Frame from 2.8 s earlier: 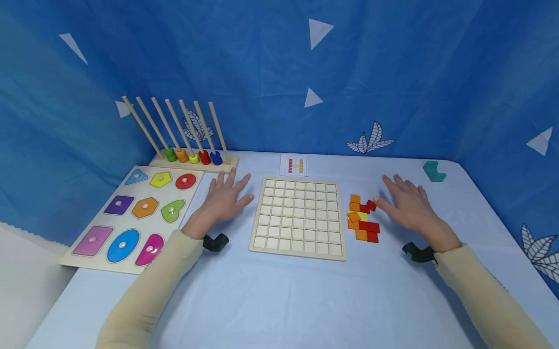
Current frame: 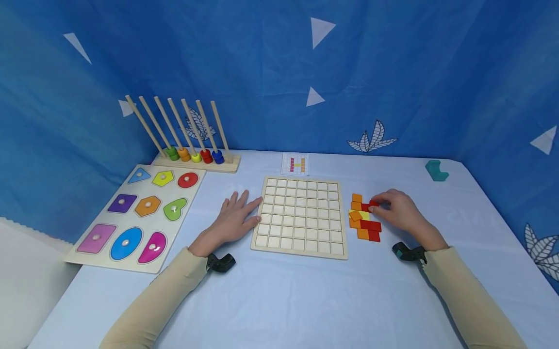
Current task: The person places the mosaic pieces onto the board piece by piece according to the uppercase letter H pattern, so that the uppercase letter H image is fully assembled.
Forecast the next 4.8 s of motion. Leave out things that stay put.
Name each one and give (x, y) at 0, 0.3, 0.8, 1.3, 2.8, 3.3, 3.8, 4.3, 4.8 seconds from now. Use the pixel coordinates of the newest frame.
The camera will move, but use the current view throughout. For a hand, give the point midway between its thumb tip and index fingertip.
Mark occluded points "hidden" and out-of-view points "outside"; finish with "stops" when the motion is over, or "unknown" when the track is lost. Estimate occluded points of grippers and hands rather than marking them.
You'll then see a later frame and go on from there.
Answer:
red square tile: (373, 204) (373, 204) (374, 202) (373, 201) (297, 187) (293, 188) stops
right hand: (372, 207) (372, 208) (373, 207) (371, 205) (293, 191) (289, 194) (289, 194) (289, 194) (303, 190)

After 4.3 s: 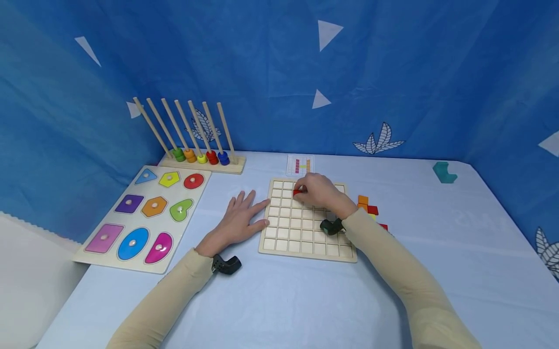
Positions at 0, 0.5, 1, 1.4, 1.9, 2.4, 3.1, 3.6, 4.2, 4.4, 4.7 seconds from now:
right hand: (294, 196) (309, 192) (348, 197) (364, 202) (370, 206) (373, 209) (374, 211) stops

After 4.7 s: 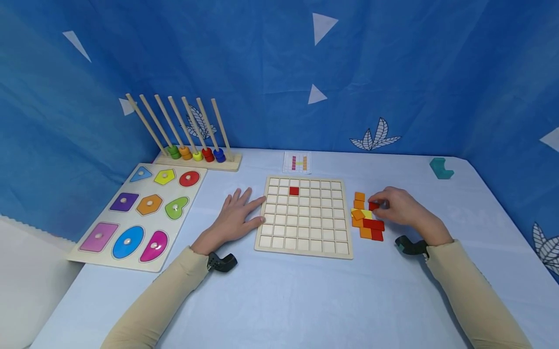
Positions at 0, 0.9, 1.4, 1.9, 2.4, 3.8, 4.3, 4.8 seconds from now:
red square tile: (373, 206) (375, 205) (369, 197) (344, 190) (323, 191) (295, 197) stops
right hand: (372, 210) (374, 210) (368, 200) (343, 193) (321, 193) (292, 200) stops

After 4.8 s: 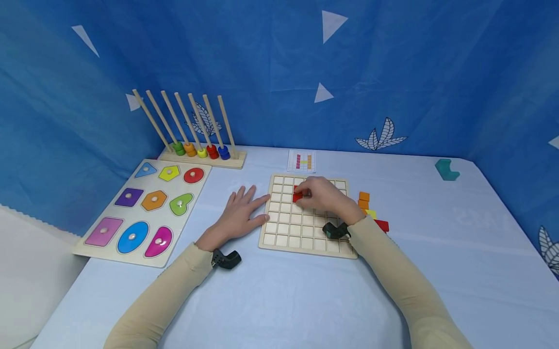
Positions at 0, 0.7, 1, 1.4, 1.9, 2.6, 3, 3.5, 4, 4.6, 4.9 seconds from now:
right hand: (295, 200) (297, 199) (301, 196) (331, 201) (361, 212) (380, 225) (385, 228) (385, 229) (387, 227) stops

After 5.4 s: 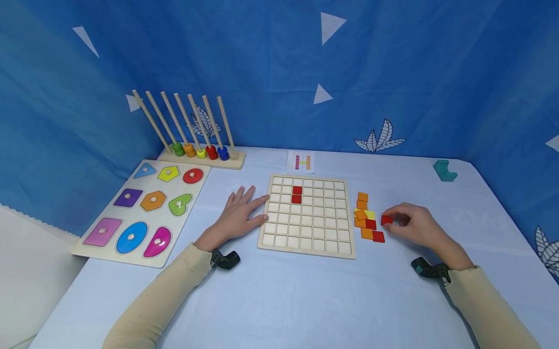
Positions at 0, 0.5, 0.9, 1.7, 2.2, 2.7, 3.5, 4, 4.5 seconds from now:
red square tile: (386, 220) (386, 220) (385, 218) (351, 200) (327, 200) (307, 200) (297, 204) stops
right hand: (386, 224) (386, 224) (384, 223) (350, 204) (325, 204) (304, 203) (293, 208) stops

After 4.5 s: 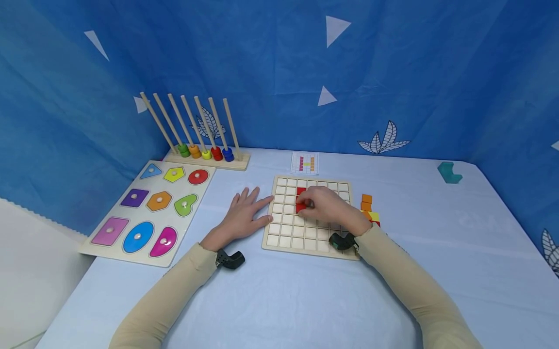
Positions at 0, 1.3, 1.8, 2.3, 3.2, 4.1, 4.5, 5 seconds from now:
right hand: (298, 211) (297, 211) (299, 213) (300, 212) (357, 211) (382, 233) (383, 240) (383, 243)

